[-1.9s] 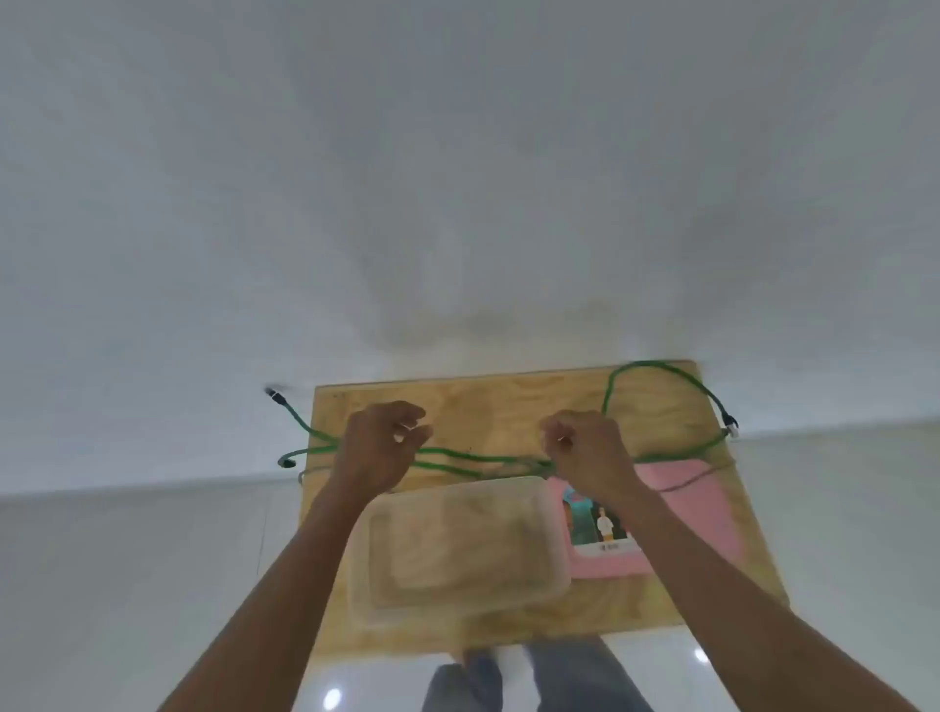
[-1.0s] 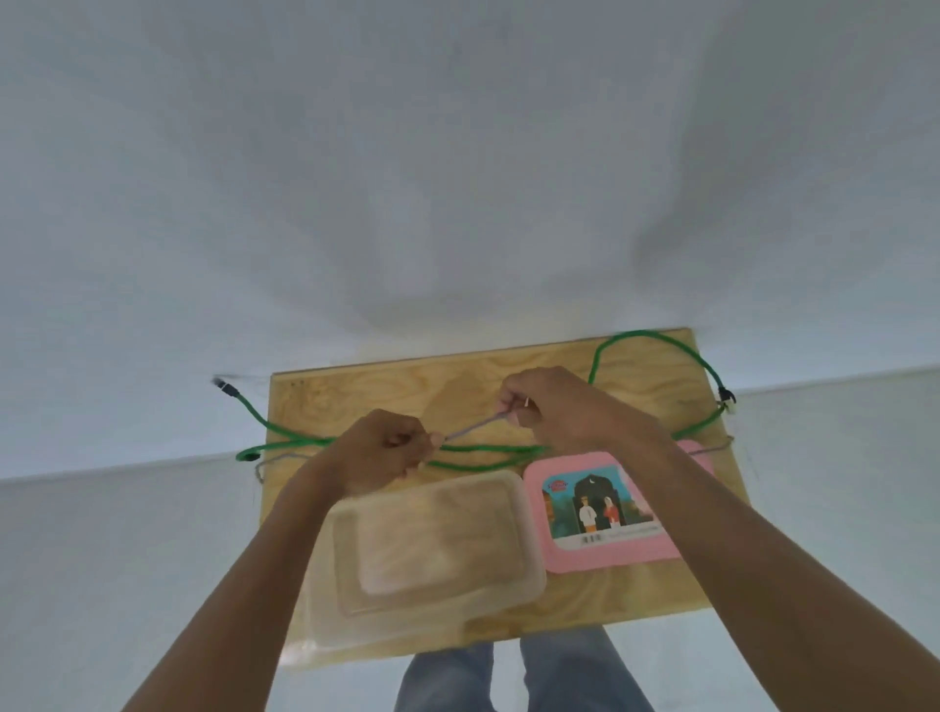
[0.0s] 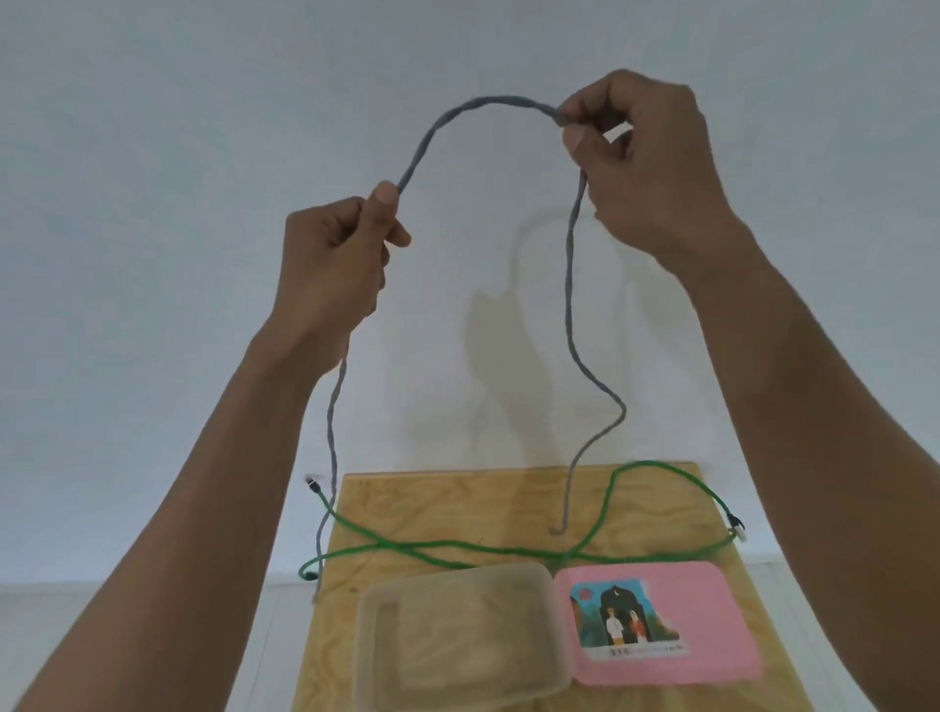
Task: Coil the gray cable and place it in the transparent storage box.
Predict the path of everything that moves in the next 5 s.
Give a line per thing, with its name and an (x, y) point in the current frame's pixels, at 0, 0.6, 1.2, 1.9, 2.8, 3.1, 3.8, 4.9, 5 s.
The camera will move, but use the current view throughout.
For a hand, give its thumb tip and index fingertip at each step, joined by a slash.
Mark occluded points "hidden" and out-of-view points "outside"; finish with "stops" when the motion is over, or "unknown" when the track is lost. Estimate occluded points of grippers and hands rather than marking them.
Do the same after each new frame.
gray cable: (485, 101) (423, 234) (438, 141) (478, 220) (505, 356) (550, 403) (594, 376) (538, 391) (547, 390)
left hand: (388, 180)/(403, 244) (357, 232)/(339, 277) (372, 92)/(398, 157) (363, 146)/(435, 200) (444, 366)/(460, 391) (499, 326)/(508, 361) (500, 281)/(516, 327) (512, 221)/(534, 217) (506, 223)/(524, 213)
right hand: (581, 123)/(561, 119) (502, 284)/(497, 281) (454, 306)/(460, 271) (443, 312)/(448, 326) (512, 376)/(529, 388) (493, 338)/(512, 310) (556, 213)/(554, 215) (507, 309)/(494, 332) (504, 305)/(498, 331)

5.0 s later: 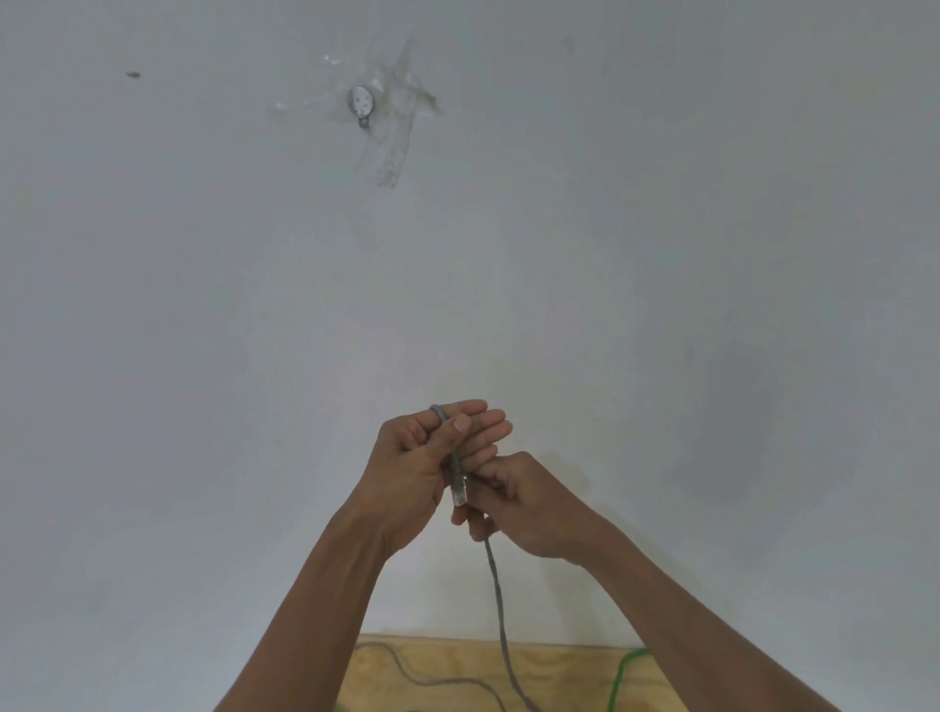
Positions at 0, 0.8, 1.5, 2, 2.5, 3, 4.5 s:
gray cable: (493, 580) (539, 553) (452, 408) (475, 463) (480, 426) (490, 463) (472, 428)
left hand: (467, 419)/(486, 408) (468, 411)/(503, 485) (476, 399)/(499, 390) (474, 397)/(521, 466) (493, 385)/(528, 397) (480, 392)/(530, 471) (490, 397)/(520, 404)
right hand: (471, 484)/(462, 510) (469, 423)/(479, 421) (467, 470)/(447, 476) (483, 412)/(485, 403) (482, 455)/(482, 485) (493, 400)/(488, 404) (480, 468)/(472, 499)

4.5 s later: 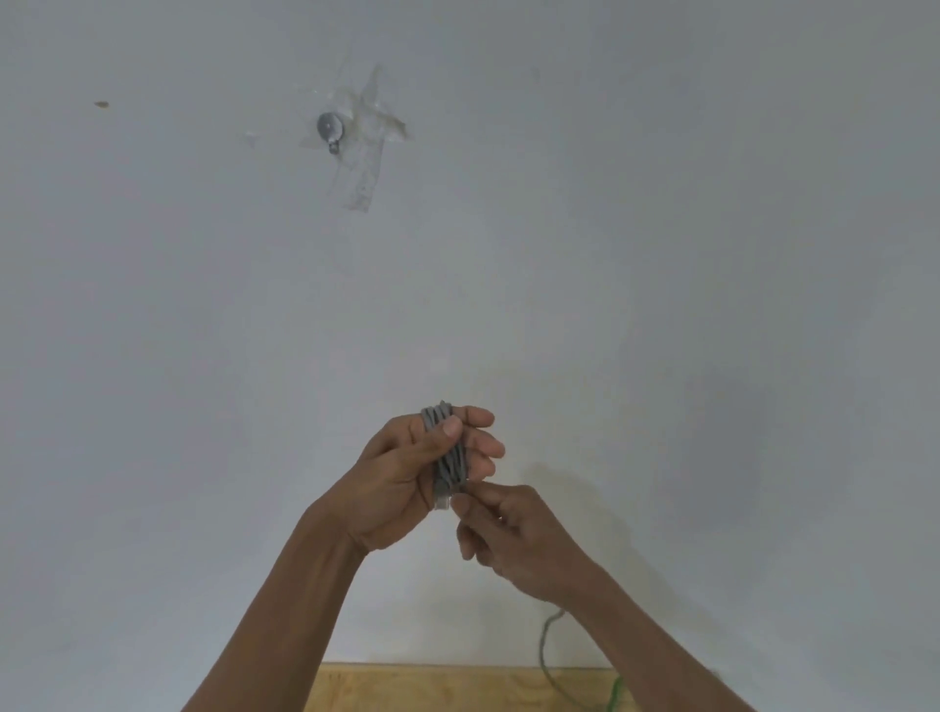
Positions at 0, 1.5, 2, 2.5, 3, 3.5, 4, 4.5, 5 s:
gray cable: (446, 452) (436, 450) (460, 503) (441, 444) (459, 515) (456, 487) (471, 462) stops
left hand: (463, 421)/(494, 427) (429, 399)/(463, 407) (455, 433)/(520, 500) (445, 403)/(483, 415) (450, 431)/(501, 507) (430, 408)/(495, 509) (439, 393)/(441, 475) (427, 394)/(414, 457) (425, 387)/(424, 453)
right hand: (456, 492)/(448, 524) (441, 509)/(464, 543) (466, 434)/(472, 432) (445, 515)/(429, 540) (450, 475)/(454, 466) (472, 428)/(454, 460) (480, 411)/(466, 437) (478, 420)/(451, 419) (482, 408)/(478, 410)

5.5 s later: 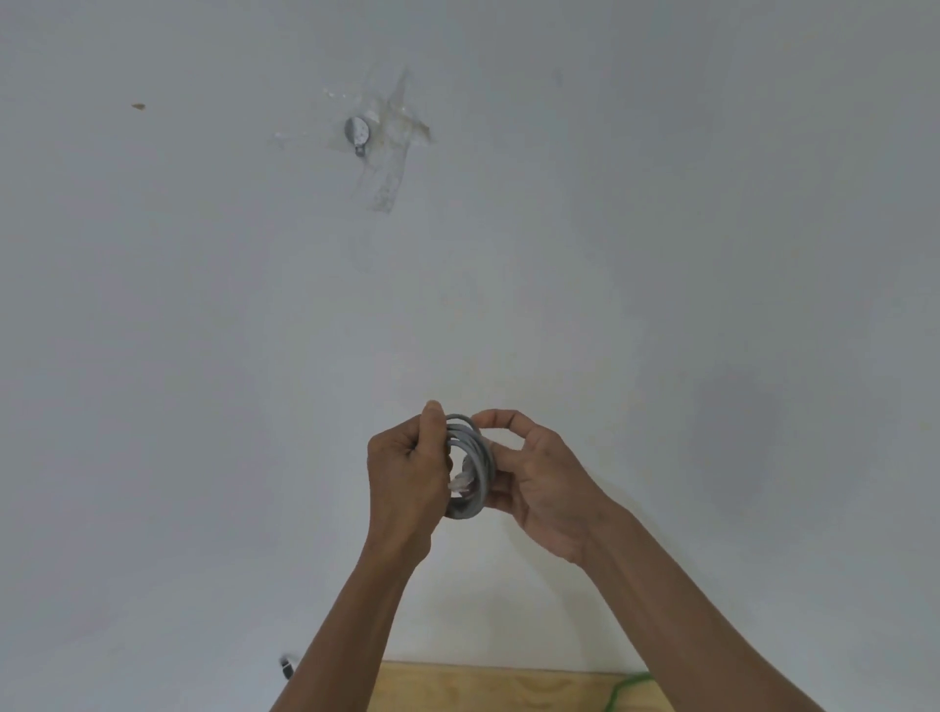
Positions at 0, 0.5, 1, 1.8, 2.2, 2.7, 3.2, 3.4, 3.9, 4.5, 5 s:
gray cable: (470, 464) (452, 452) (466, 476) (453, 484) (452, 502) (440, 508) (462, 535) (477, 555) (491, 690) outside outside
left hand: (432, 401)/(437, 465) (413, 405)/(408, 465) (426, 402)/(430, 463) (414, 418)/(408, 484) (418, 437)/(408, 509) (403, 451)/(416, 508) (421, 476)/(447, 530) (434, 503)/(466, 540) (464, 638)/(487, 679) outside outside
right hand: (474, 442)/(466, 424) (444, 492)/(434, 475) (501, 405)/(519, 393) (451, 499)/(434, 454) (445, 533)/(436, 487) (469, 512)/(447, 497) (484, 550)/(475, 548) (481, 573)/(487, 574) (506, 689)/(514, 657) outside outside

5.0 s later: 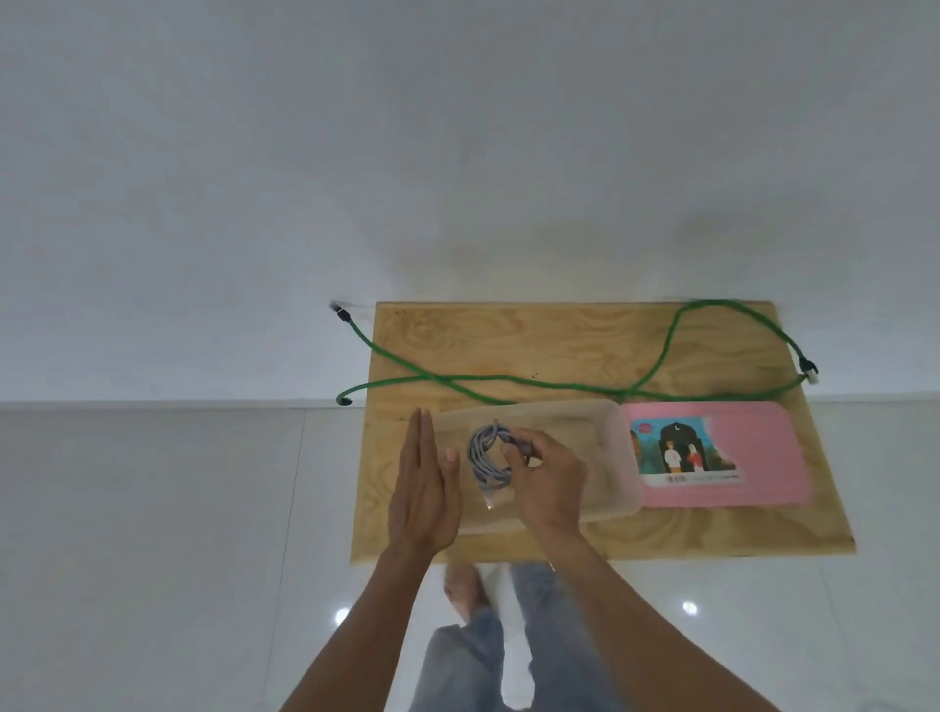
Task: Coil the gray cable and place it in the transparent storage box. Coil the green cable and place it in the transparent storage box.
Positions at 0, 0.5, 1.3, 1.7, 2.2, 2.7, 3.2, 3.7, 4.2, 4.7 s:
gray cable: (492, 455) (462, 447) (459, 455) (459, 455) (459, 455) (459, 455) (459, 455) (459, 455) hidden hidden
green cable: (629, 391) (629, 391) (629, 391) (629, 391) (557, 425) (516, 271) outside (572, 49) outside outside
left hand: (449, 445)/(421, 408) (450, 435)/(429, 399) (449, 424)/(424, 392) (474, 365)/(480, 354) (477, 375)/(476, 374) (460, 248)/(462, 252) (467, 1)/(486, 29) outside outside unknown
right hand: (508, 447)/(510, 436) (472, 443)/(479, 438) (520, 418)/(523, 405) (587, 367)/(570, 361) (596, 393)/(580, 395) (586, 280)/(581, 274) (670, 44)/outside (534, 236)/(532, 232) outside outside

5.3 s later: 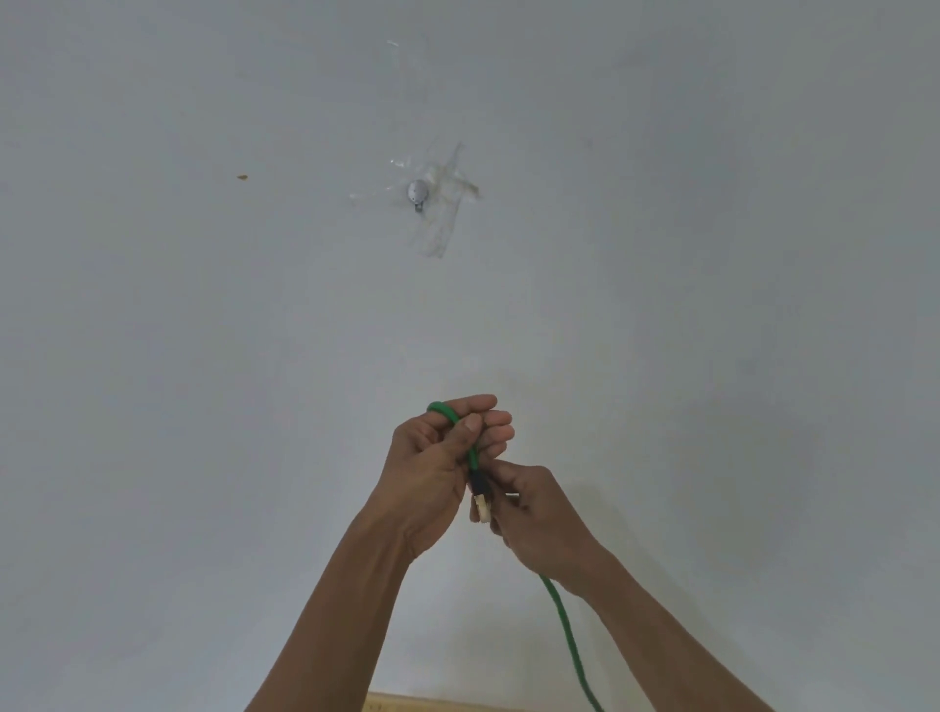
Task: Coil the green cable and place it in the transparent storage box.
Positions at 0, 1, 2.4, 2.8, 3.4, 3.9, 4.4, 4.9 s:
green cable: (473, 458) (474, 494) (462, 429) (483, 446) (528, 506) (489, 461) (497, 502) (529, 514)
left hand: (473, 421)/(491, 406) (450, 468)/(465, 487) (495, 406)/(505, 404) (517, 436)/(515, 488) (562, 481)/(586, 506) (524, 453)/(541, 437) (501, 436)/(544, 510) (555, 471)/(589, 508)
right hand: (485, 482)/(459, 492) (485, 500)/(469, 484) (481, 512)/(478, 521) (496, 486)/(500, 478) (525, 465)/(516, 472) (517, 524)/(497, 528) (521, 497)/(512, 496) (534, 453)/(525, 459)

